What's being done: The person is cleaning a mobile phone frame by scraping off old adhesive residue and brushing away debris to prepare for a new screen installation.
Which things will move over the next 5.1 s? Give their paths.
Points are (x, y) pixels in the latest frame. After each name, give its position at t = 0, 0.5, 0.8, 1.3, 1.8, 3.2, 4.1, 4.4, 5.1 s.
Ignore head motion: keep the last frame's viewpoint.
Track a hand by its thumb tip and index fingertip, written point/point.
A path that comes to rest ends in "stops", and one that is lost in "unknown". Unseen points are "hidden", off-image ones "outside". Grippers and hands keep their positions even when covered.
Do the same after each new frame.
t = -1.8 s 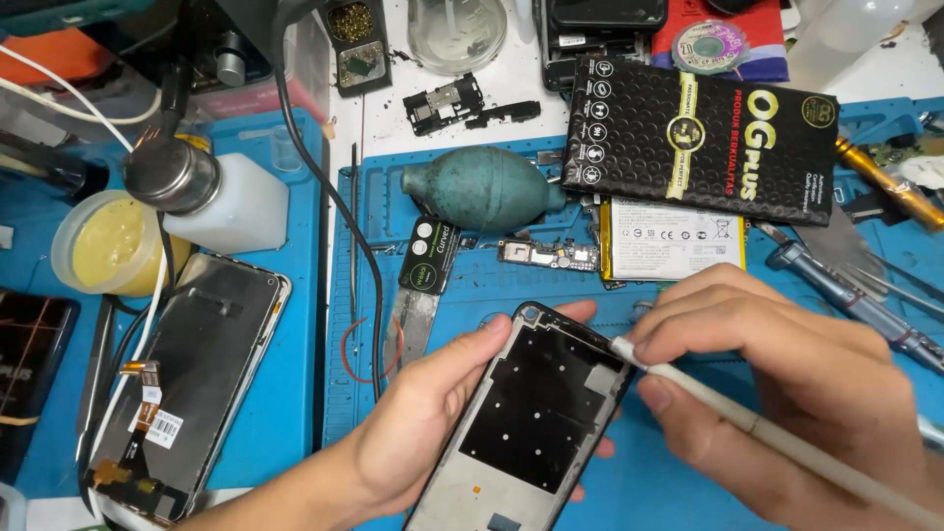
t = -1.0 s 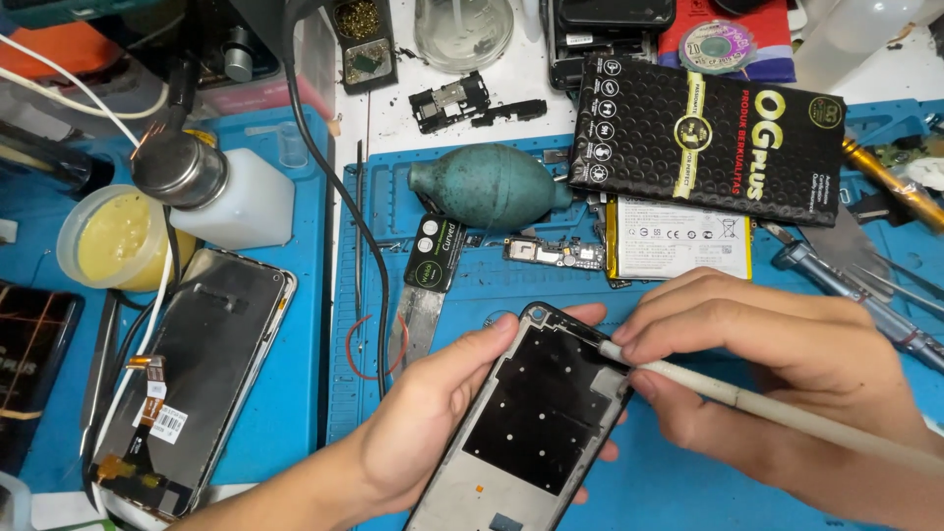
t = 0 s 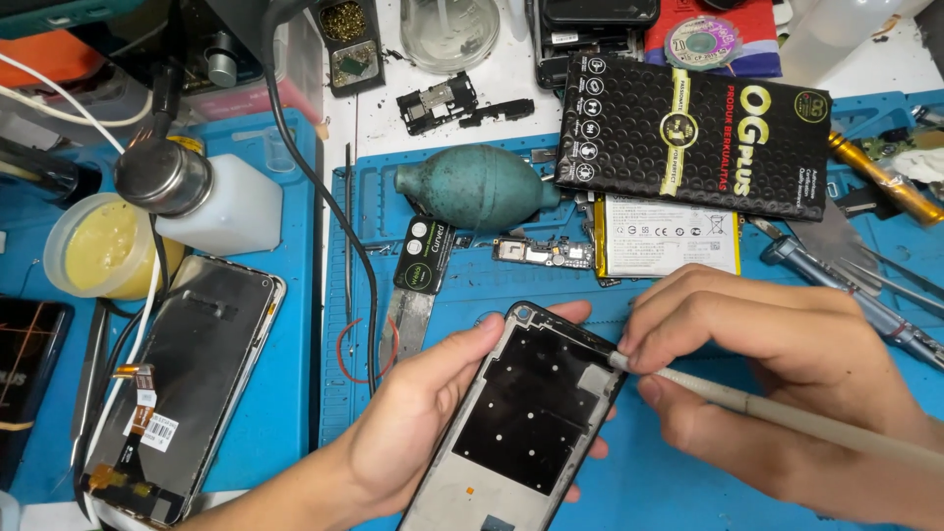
white-handled craft knife: (774, 414) (786, 418) (796, 416) (802, 396) (793, 392) (782, 342) stops
right hand: (636, 378)/(648, 390) (652, 382)/(665, 402) (675, 385)/(682, 413) (700, 386)/(704, 399) (671, 376)/(687, 395) (669, 373)/(668, 368) (662, 379)/(657, 370) (663, 371)/(661, 370) (672, 373)/(668, 371)

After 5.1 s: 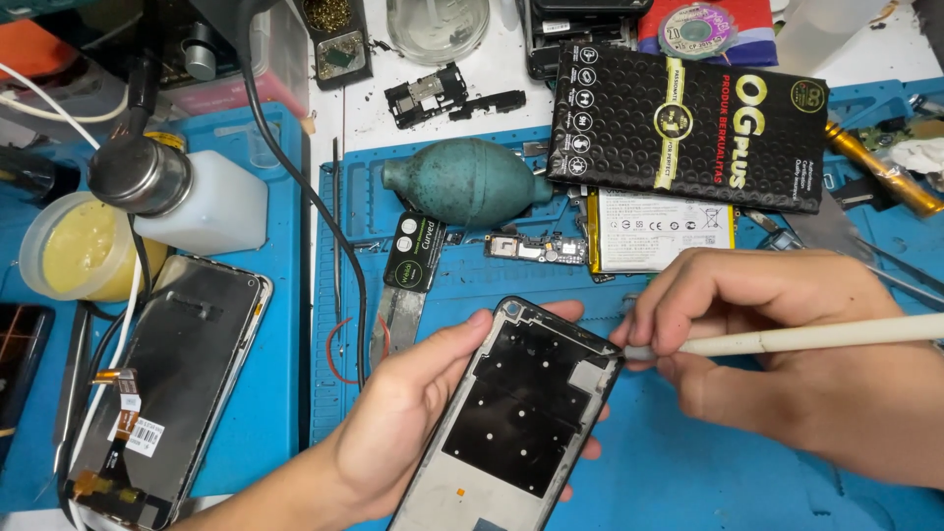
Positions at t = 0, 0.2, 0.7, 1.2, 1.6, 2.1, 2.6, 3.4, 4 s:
white-handled craft knife: (779, 341) (782, 341) (787, 339) (786, 339) (792, 342) (782, 354) (762, 372) (777, 375) (767, 375)
right hand: (668, 369)/(664, 368) (670, 368)/(671, 371) (685, 373)/(684, 372) (681, 372)/(674, 369) (689, 375)/(694, 378) (663, 384)/(666, 384) (637, 392)/(643, 394) (645, 407)/(646, 402) (638, 403)/(652, 403)

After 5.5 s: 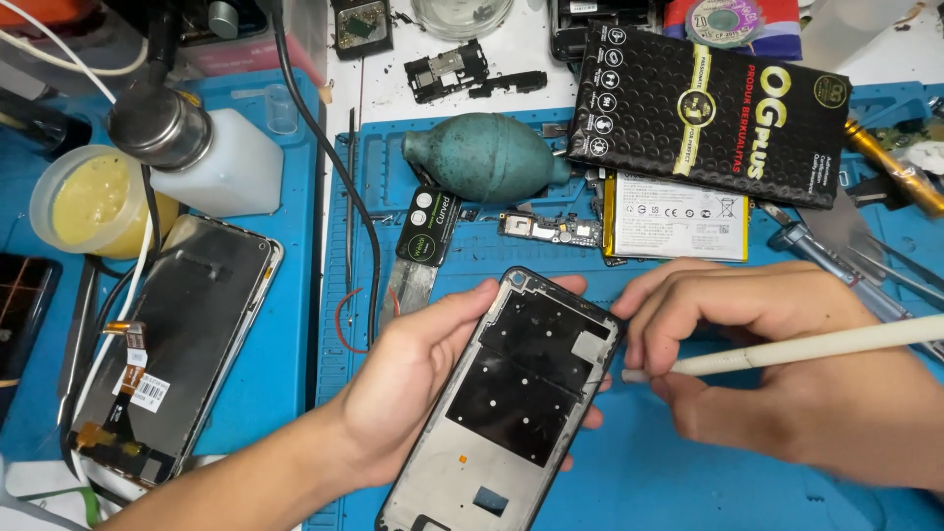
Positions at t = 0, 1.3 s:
white-handled craft knife: (776, 353) (793, 325)
right hand: (650, 392)/(651, 385) (653, 358)/(655, 362)

